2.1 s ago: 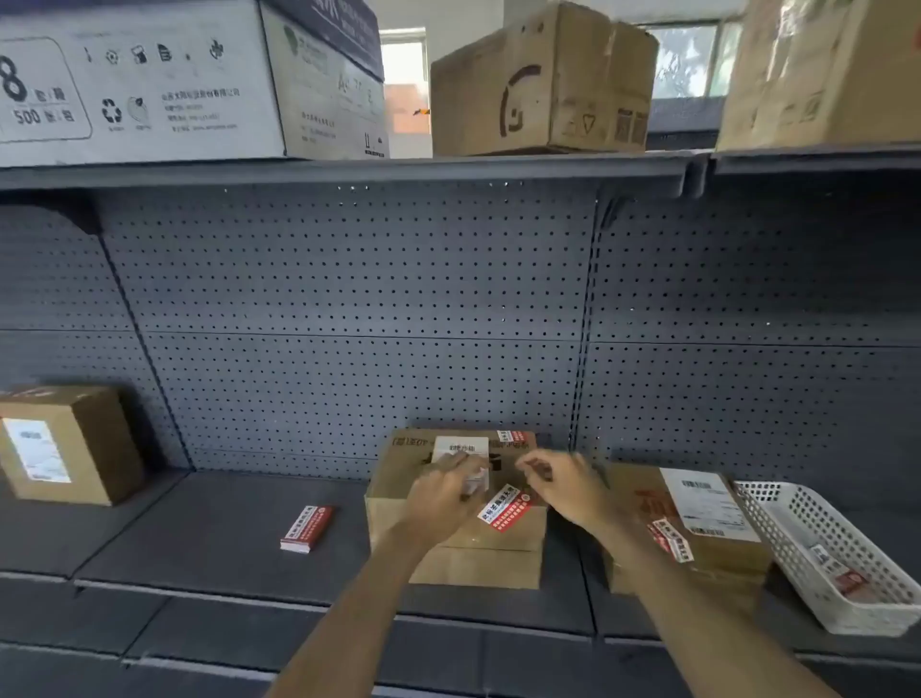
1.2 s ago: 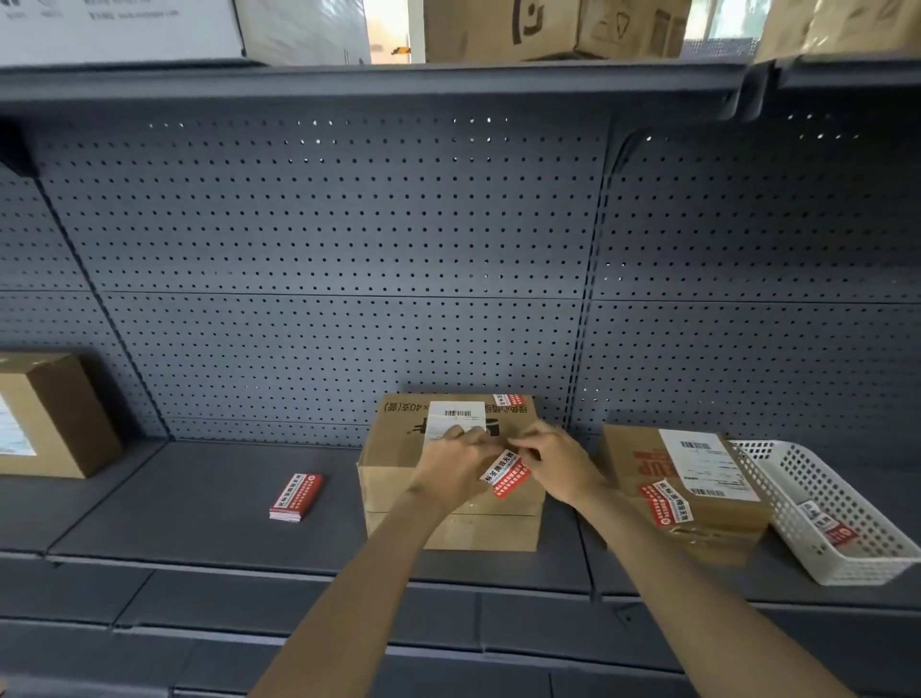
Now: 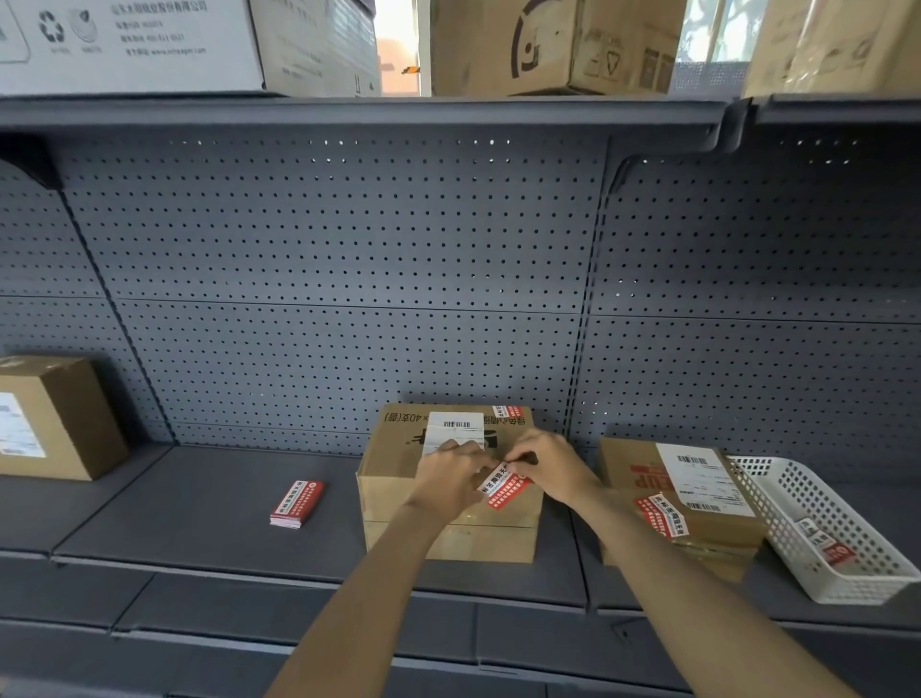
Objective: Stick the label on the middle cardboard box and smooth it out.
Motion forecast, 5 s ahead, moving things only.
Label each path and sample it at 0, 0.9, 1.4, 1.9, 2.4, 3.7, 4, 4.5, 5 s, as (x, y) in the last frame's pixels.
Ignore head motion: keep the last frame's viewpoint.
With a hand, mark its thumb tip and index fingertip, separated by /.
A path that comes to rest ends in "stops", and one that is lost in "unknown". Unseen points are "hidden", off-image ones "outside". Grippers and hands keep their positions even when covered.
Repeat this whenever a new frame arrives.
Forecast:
red and white sticker label: (502, 485) (503, 484) (504, 485) (502, 483) (505, 484) (501, 480) (503, 478) (502, 471) (503, 460)
left hand: (486, 489)/(497, 457) (486, 488)/(497, 456) (489, 490)/(498, 456) (482, 495)/(497, 454) (476, 496)/(494, 465) (479, 479)/(476, 478) (488, 471)/(481, 469) (492, 480)/(490, 465) (498, 463)/(487, 459)
right hand: (510, 466)/(507, 458) (508, 466)/(506, 465) (512, 465)/(508, 463) (512, 466)/(508, 458) (517, 458)/(507, 454) (502, 491)/(513, 489) (514, 483)/(518, 485) (514, 470)/(523, 471) (520, 467)/(522, 466)

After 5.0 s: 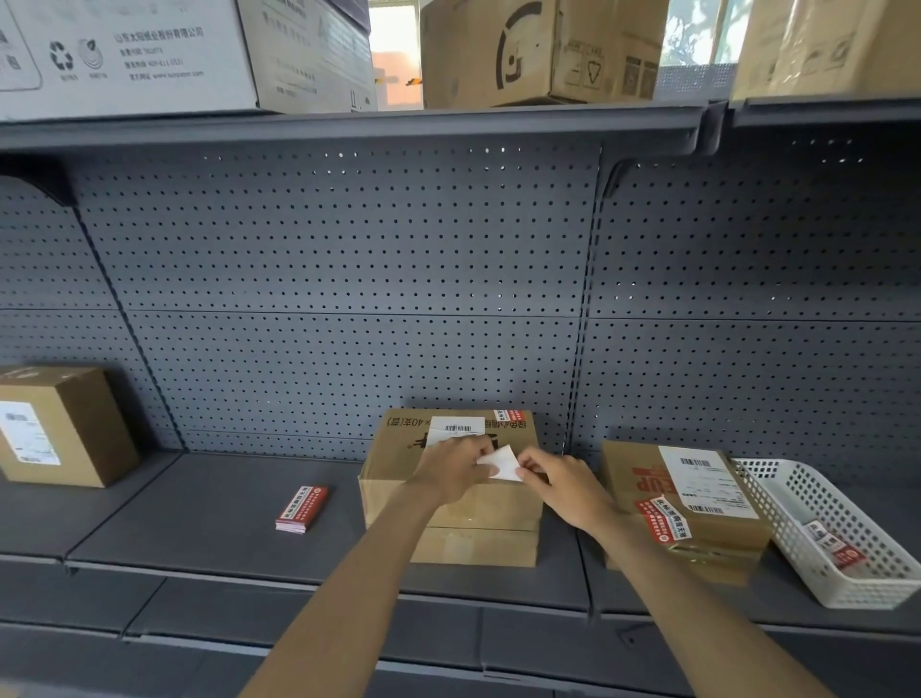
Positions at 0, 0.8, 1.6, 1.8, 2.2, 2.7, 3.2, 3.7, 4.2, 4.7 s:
red and white sticker label: (501, 463) (510, 449) (509, 427) (504, 430) (489, 463) (451, 519) (449, 536) (452, 530) stops
left hand: (496, 467)/(486, 462) (495, 448)/(494, 443) (495, 430)/(491, 445) (488, 435)/(498, 432) (476, 463)/(475, 454) (436, 499)/(427, 502) (428, 528)/(422, 528) (427, 523)/(421, 529) (423, 515)/(420, 517) (422, 512)/(417, 517)
right hand: (519, 470)/(521, 469) (527, 451)/(533, 454) (526, 427)/(525, 425) (524, 425)/(518, 425) (504, 468)/(513, 430) (476, 514)/(476, 512) (471, 530)/(480, 530) (467, 533)/(479, 535) (465, 527)/(475, 527) (469, 525)/(484, 524)

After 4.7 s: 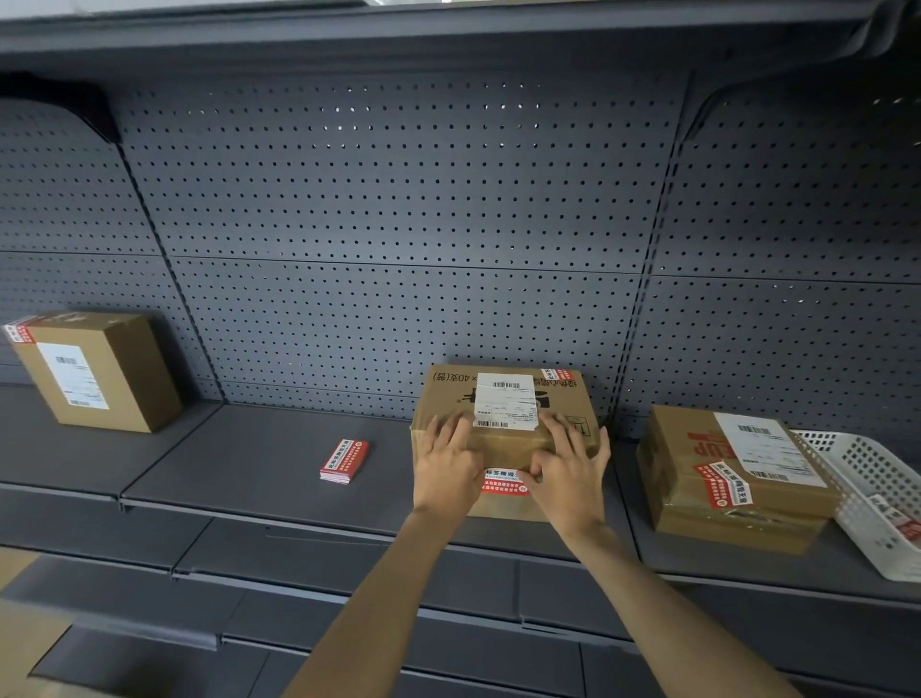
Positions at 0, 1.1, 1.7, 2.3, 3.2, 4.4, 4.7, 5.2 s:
left hand: (474, 466)/(470, 470) (483, 472)/(479, 413) (487, 486)/(480, 419) (487, 473)/(485, 417) (496, 491)/(479, 417) (475, 496)/(478, 413) (493, 492)/(479, 418) (473, 474)/(483, 418)
right hand: (521, 481)/(538, 480) (532, 483)/(535, 416) (532, 490)/(536, 417) (526, 493)/(536, 421) (511, 498)/(537, 423) (533, 508)/(539, 421) (514, 486)/(537, 421) (527, 481)/(534, 420)

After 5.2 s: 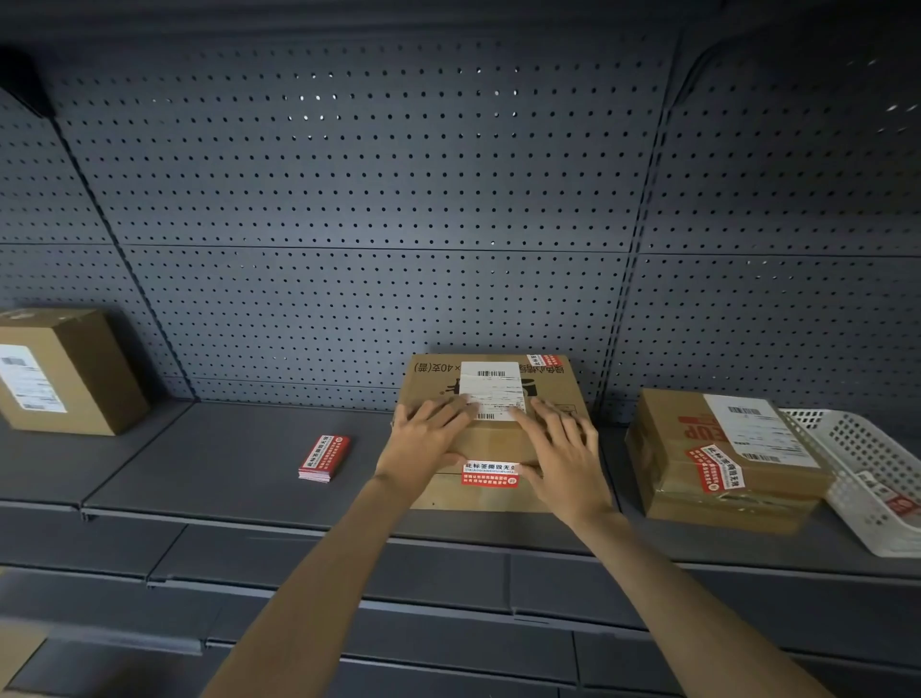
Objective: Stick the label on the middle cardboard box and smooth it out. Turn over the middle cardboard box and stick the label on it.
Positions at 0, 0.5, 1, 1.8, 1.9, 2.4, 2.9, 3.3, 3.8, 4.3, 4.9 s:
brown cardboard box with black print: (492, 432) (492, 432) (492, 432) (492, 432) (492, 432) (501, 419) (494, 427) (495, 439) (490, 446) (527, 468) (513, 469)
left hand: (458, 468)/(467, 409) (477, 451)/(473, 398) (443, 393)/(427, 377) (436, 380)/(409, 386) (432, 381)/(409, 387) (432, 395)/(409, 388) (430, 394)/(405, 388) (440, 372)/(412, 371) (448, 404)/(375, 404) (475, 403)/(466, 413) (495, 404)/(478, 415)
right hand: (515, 473)/(520, 410) (531, 451)/(521, 404) (571, 393)/(561, 385) (565, 388)/(561, 391) (566, 388)/(561, 393) (576, 407)/(588, 387) (574, 411)/(593, 411) (585, 401)/(603, 411) (574, 396)/(590, 380) (591, 428)/(602, 447) (574, 446)/(594, 466)

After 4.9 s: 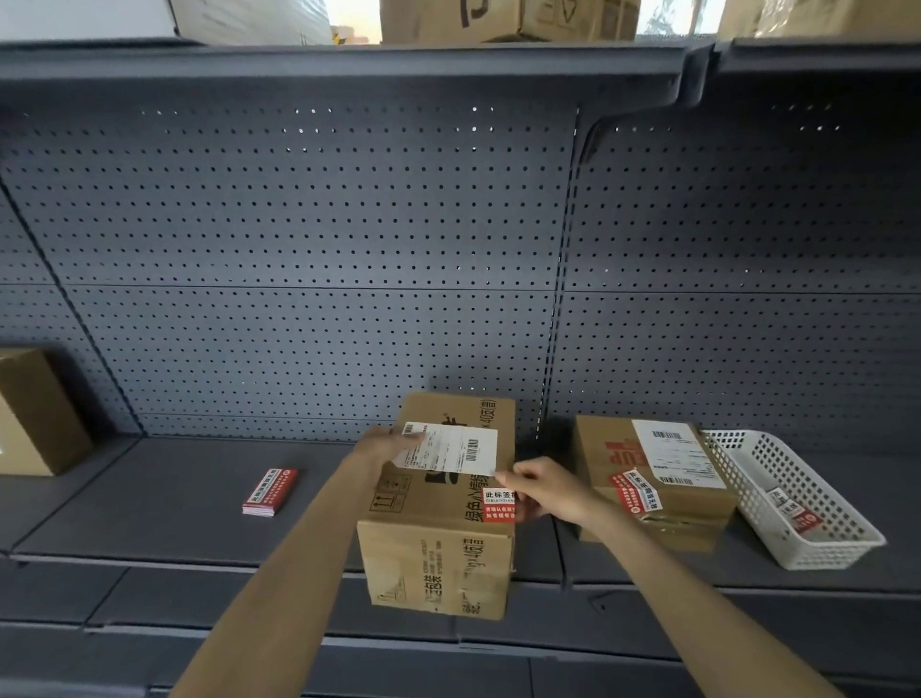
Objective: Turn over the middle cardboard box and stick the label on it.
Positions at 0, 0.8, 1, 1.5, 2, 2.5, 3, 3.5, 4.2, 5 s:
brown cardboard box with black print: (443, 501) (425, 494) (427, 491) (443, 481) (460, 475) stops
red and white sticker label: (499, 505) (499, 505) (499, 505) (499, 505) (499, 505) (499, 505) (370, 479) (368, 481) (367, 482) (365, 493)
left hand: (429, 438)/(414, 448) (367, 422)/(352, 405) (321, 472)/(285, 472) (368, 466)/(359, 466) (394, 427)/(382, 424) (381, 430)/(391, 448) (382, 438)/(389, 441) (393, 459)/(392, 441) (389, 459)/(381, 442) (382, 470)/(365, 433)
right hand: (496, 477)/(516, 496) (499, 386)/(491, 396) (492, 400)/(499, 387) (501, 429)/(515, 409) (521, 454)/(538, 435) (406, 446)/(403, 435) (403, 455)/(399, 452) (398, 449)/(408, 421) (403, 462)/(407, 449) (403, 462)/(404, 459)

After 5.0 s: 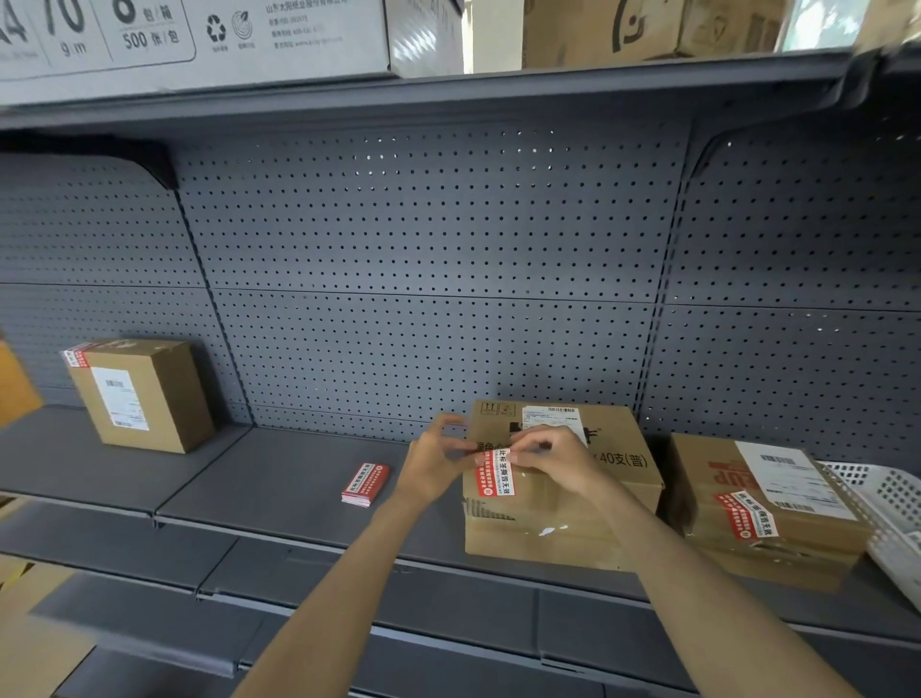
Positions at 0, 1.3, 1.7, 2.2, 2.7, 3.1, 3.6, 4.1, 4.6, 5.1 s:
red and white sticker label: (494, 472) (495, 476) (494, 482) (490, 489) (493, 498) (497, 508) (498, 512) (496, 526) (502, 478) (522, 489)
left hand: (486, 464)/(469, 428) (488, 480)/(485, 464) (490, 480)/(484, 469) (478, 484)/(480, 477) (482, 498)/(483, 488) (485, 509)/(484, 499) (488, 516)/(488, 505) (486, 517)/(487, 505) (493, 473)/(490, 467) (509, 489)/(501, 484)
right hand: (507, 458)/(507, 455) (504, 472)/(504, 468) (509, 483)/(509, 471) (505, 493)/(508, 489) (507, 501)/(511, 495) (508, 512)/(512, 506) (511, 519)/(515, 512) (510, 523)/(514, 514) (512, 488)/(509, 458) (537, 492)/(540, 454)

